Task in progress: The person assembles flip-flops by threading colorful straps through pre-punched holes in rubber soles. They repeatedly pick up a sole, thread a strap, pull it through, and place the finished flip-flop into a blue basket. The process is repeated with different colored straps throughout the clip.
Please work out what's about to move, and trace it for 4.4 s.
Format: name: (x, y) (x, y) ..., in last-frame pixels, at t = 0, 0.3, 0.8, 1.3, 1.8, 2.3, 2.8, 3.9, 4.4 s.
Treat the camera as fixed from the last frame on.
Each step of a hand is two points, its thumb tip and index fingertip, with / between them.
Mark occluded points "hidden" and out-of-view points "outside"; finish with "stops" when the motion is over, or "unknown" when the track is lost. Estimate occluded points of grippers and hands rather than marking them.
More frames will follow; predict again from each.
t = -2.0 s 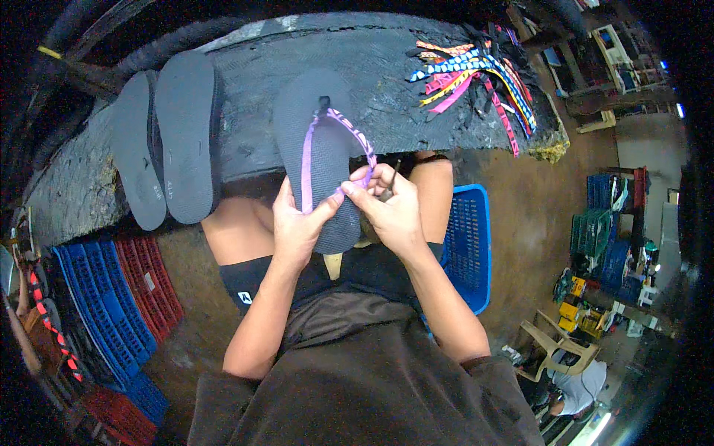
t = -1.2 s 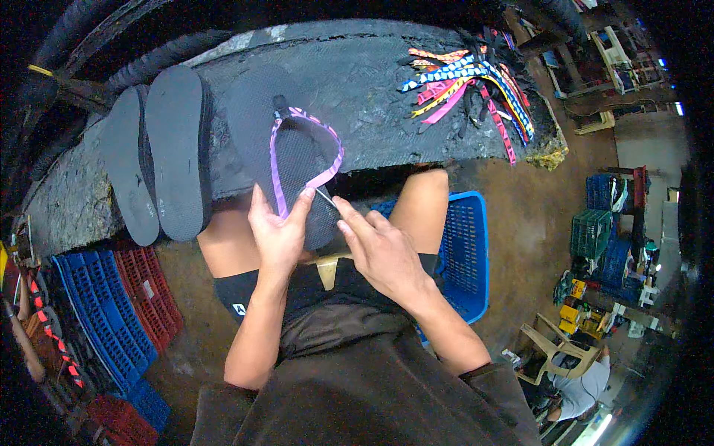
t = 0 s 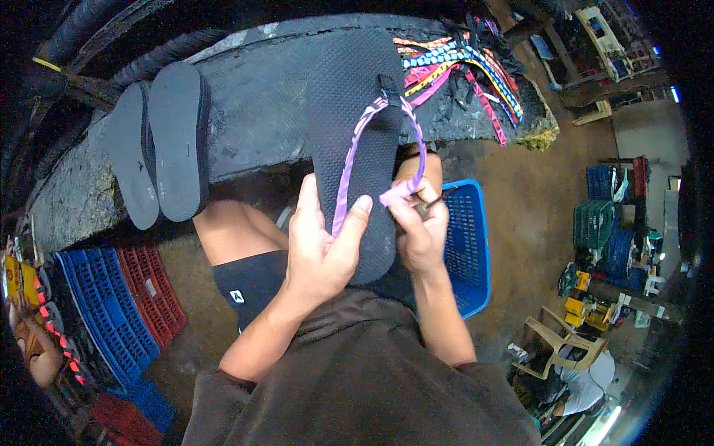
black flip-flop with purple strap: (356, 156) (400, 149) (413, 138) (405, 163) (328, 152) (344, 142) (321, 137) (339, 145) (427, 167)
metal awl with wooden handle: (430, 205) hidden hidden hidden (395, 206) (413, 192) (381, 175) (427, 239) hidden
left hand: (370, 204)/(357, 171) (386, 214)/(364, 171) (395, 206)/(376, 162) (392, 195)/(379, 175) (298, 226)/(280, 195) (308, 208)/(309, 187) (308, 165)/(315, 162) (293, 184)/(311, 191) (337, 215)/(343, 213)
right hand: (399, 194)/(396, 179) (392, 203)/(376, 179) (398, 210)/(369, 187) (387, 203)/(370, 194) (344, 202)/(358, 200) (364, 187)/(374, 187) (364, 182)/(366, 150) (375, 228)/(376, 199) (367, 237)/(377, 192)

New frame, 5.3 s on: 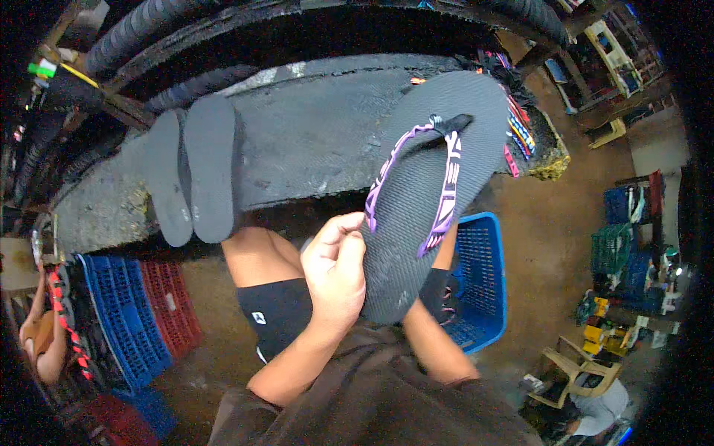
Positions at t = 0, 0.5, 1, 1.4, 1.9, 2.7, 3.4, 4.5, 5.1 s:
black flip-flop with purple strap: (426, 190) (464, 202) (484, 246) (440, 290) (422, 291) (446, 295) (446, 295) hidden hidden
black rubber sole: (211, 167) (211, 167) (211, 167) (211, 167) (211, 167) (211, 167) (209, 156) (358, 279) (350, 284)
blue and white patterned strap: (472, 93) (472, 93) (472, 93) hidden hidden (460, 88) (520, 42) (344, 185) (351, 219)
metal awl with wooden handle: hidden hidden hidden hidden hidden hidden (552, 39) (356, 207) (362, 238)
left hand: (357, 238)/(366, 219) (422, 239)/(417, 223) (479, 261)/(485, 241) (456, 254)/(453, 248) (448, 258)/(447, 250) (343, 262)/(342, 252) (234, 161)/(173, 132) (337, 192)/(355, 178) (347, 202)/(359, 189)
right hand: (417, 240)/(392, 227) (430, 249)/(428, 248) (471, 264)/(462, 263) (439, 291)/(427, 295) (416, 297)/(406, 302) (473, 92)/(473, 80) (524, 42)/(524, 47) (370, 197)/(348, 187) (361, 227)/(341, 221)

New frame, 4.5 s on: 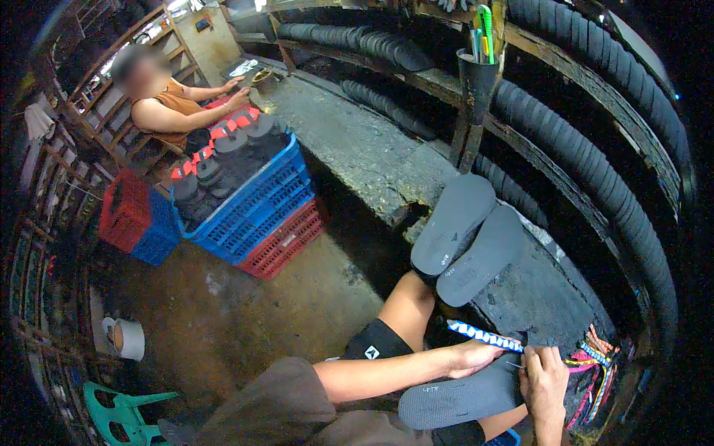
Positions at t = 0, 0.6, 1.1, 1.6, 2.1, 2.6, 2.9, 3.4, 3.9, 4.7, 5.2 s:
black rubber sole: (463, 399) (457, 398) (453, 402) (450, 406) (448, 399) (439, 394) (438, 405) (463, 391) (454, 399) (451, 405) (430, 399)
blue and white patterned strap: (515, 346) (498, 366) (493, 373) (486, 382) (480, 378) (463, 370) (462, 381) (463, 381) (462, 386) (464, 395) (463, 387)
metal awl with wooden handle: (518, 366) (504, 384) hidden hidden hidden (478, 386) (482, 398) (486, 405) (512, 381) (520, 369) (514, 357)
left hand: (510, 346)/(522, 347) (510, 357)/(517, 355) (506, 363)/(514, 359) (501, 371)/(506, 362) (493, 362)/(499, 345) (478, 354)/(479, 330) (476, 367)/(478, 342) (482, 367)/(495, 339) (474, 376)/(491, 339) (474, 385)/(494, 340) (475, 378)/(490, 336)
right hand: (527, 368)/(529, 353) (507, 378)/(509, 366) (500, 384)/(504, 373) (493, 393)/(497, 381) (486, 389)/(488, 376) (470, 385)/(478, 375) (471, 394)/(479, 384) (475, 397)/(491, 385) (496, 369)/(500, 362) (501, 362)/(504, 355) (494, 356)/(496, 353)

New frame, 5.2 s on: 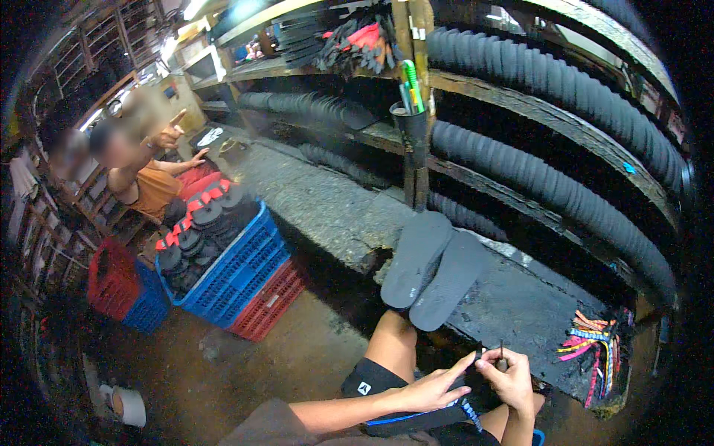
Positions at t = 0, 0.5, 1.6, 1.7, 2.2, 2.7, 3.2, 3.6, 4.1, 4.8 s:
black rubber sole: (430, 417) (434, 415) (502, 366) (501, 366) (471, 382) (462, 381) (446, 367) (427, 357) (425, 376) outside
blue and white patterned strap: (461, 401) (471, 403) (485, 390) (485, 388) (459, 394) (446, 392) (447, 355) (427, 359) (417, 391) outside
metal awl with wooden handle: (501, 361) (512, 365) (535, 373) (533, 372) hidden hidden hidden (497, 355) hidden hidden
left hand: (468, 390)/(473, 349) (478, 390)/(483, 347) (499, 356)/(505, 342) (503, 363)/(510, 339) (475, 357)/(478, 348) (463, 360)/(466, 351) (436, 344)/(436, 337) (424, 328)/(421, 321) (448, 358)/(444, 332) outside
right hand: (480, 365)/(482, 362) (489, 365)/(492, 364) (512, 364)/(518, 357) (511, 363)/(516, 357) (486, 387)/(505, 367) (467, 379)/(475, 368) (455, 347)/(465, 341) (473, 385)/(493, 368) outside outside

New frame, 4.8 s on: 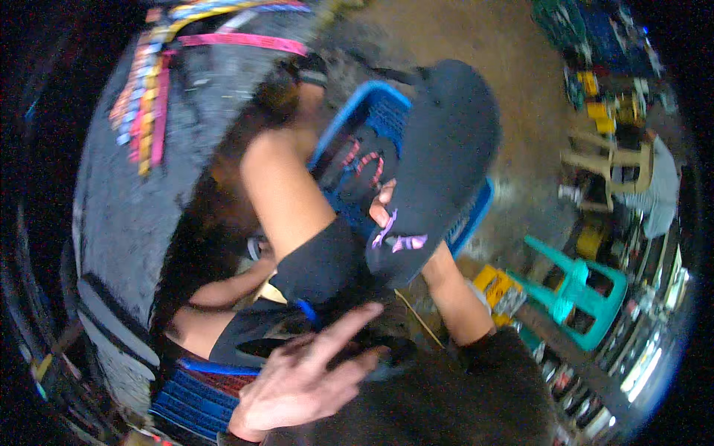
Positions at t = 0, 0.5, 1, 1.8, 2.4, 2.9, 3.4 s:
black flip-flop with purple strap: (437, 173) (222, 416) (154, 435) (176, 411) (196, 436) outside outside
black rubber sole: (324, 351) (260, 409) (211, 380) (220, 400) (227, 414) (215, 405) (213, 390)
blue and white patterned strap: (307, 312) (189, 384) (218, 413) (222, 380) (232, 408) (244, 416) (232, 411)
metal awl with wooden handle: hidden hidden hidden hidden outside (174, 418) hidden
left hand: (345, 392)/(362, 359) (256, 399)/(236, 398) (227, 380)/(200, 381) (261, 392)/(241, 382) (221, 412)/(199, 408) (228, 411)/(210, 402) (222, 393)/(199, 378)
right hand: (420, 207)/(381, 197) (206, 373)/(189, 367) (143, 374)/(134, 361) (153, 428)/(155, 444) outside (184, 424)/(179, 418) unknown

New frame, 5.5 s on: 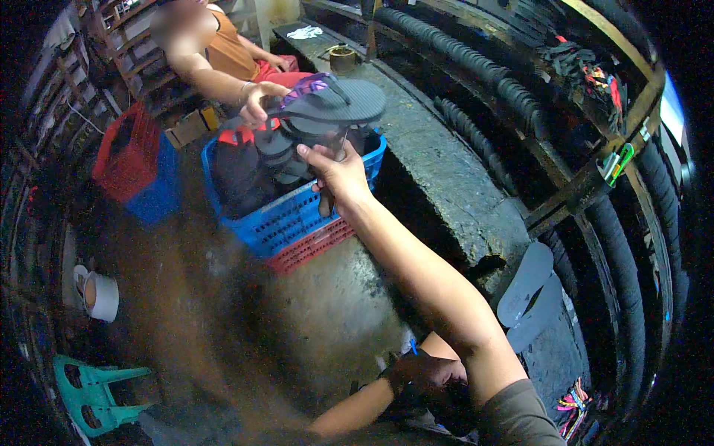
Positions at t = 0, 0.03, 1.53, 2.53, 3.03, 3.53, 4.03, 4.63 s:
black flip-flop with purple strap: (326, 103) (327, 107) (518, 254) (575, 357) (539, 393) outside outside outside
black rubber sole: (446, 401) (446, 402) (451, 355) (521, 393) (495, 415) outside outside outside
blue and white patterned strap: (414, 347) (413, 346) (442, 372) (510, 402) (484, 429) outside (518, 427) (537, 428)
metal awl with wooden handle: hidden hidden (528, 294) (553, 398) (514, 421) hidden hidden hidden
left hand: (453, 403)/(470, 388) (451, 402)/(468, 388) (455, 347)/(472, 317) (510, 396)/(521, 380) (490, 414)/(502, 404) outside/(506, 443) outside/(511, 433) (537, 441)/(527, 443)
right hand: (299, 148)/(321, 137) (297, 148)/(317, 140) (541, 258)/(536, 254) (543, 391)/(550, 378) (511, 411)/(516, 403) outside outside outside

